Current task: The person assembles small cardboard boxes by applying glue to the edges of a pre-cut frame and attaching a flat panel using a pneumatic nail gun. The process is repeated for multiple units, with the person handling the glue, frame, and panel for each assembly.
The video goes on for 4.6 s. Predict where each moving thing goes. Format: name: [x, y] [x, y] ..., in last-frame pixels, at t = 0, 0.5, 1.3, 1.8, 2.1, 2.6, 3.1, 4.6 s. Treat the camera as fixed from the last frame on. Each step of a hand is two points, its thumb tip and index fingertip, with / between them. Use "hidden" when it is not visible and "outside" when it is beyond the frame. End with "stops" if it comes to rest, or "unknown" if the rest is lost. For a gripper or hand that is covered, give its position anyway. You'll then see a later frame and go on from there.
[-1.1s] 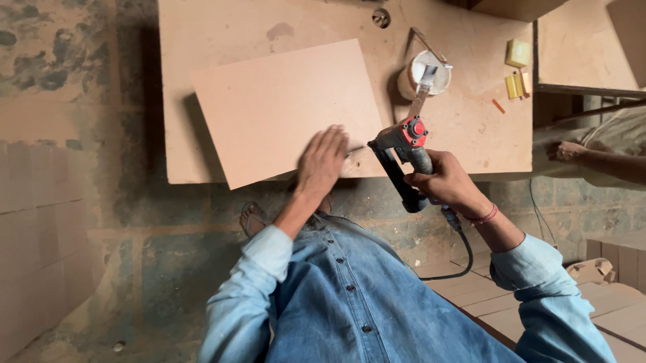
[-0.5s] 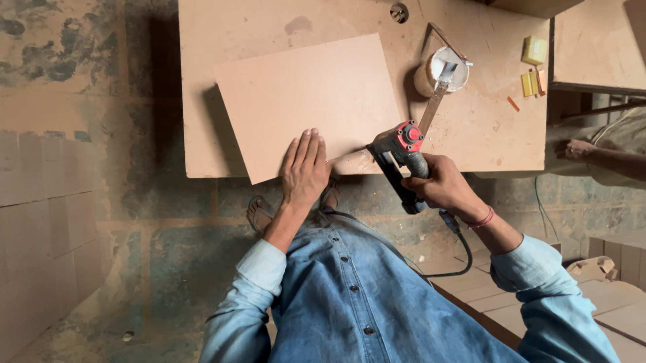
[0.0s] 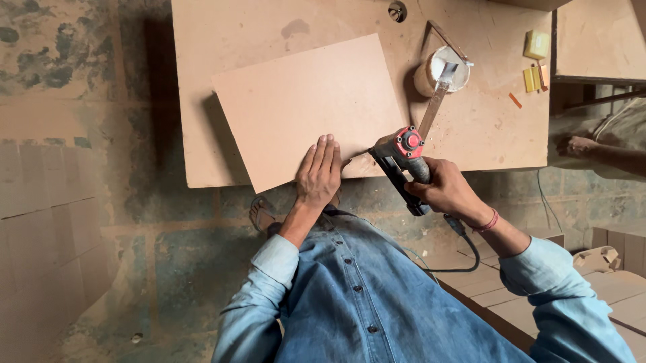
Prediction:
tan rectangular board box: [308, 109] [310, 113] [308, 114] [306, 117] [301, 120] [298, 118] [318, 113] outside
red and black pneumatic nail gun: [404, 164] [369, 177] [359, 182] [321, 197] [303, 203] [292, 205] [376, 189] [489, 111]
left hand: [333, 158]/[334, 144] [294, 182]/[273, 160] [284, 185]/[267, 166] [262, 191]/[259, 176] [249, 203]/[252, 181] [242, 209]/[251, 180] [272, 159]/[240, 132] outside/[221, 6]
right hand: [410, 185]/[414, 183] [377, 202]/[379, 197] [367, 206]/[368, 198] [326, 221]/[335, 215] [311, 229]/[313, 222] [301, 230]/[309, 222] [376, 209]/[380, 208] [503, 104]/[510, 106]

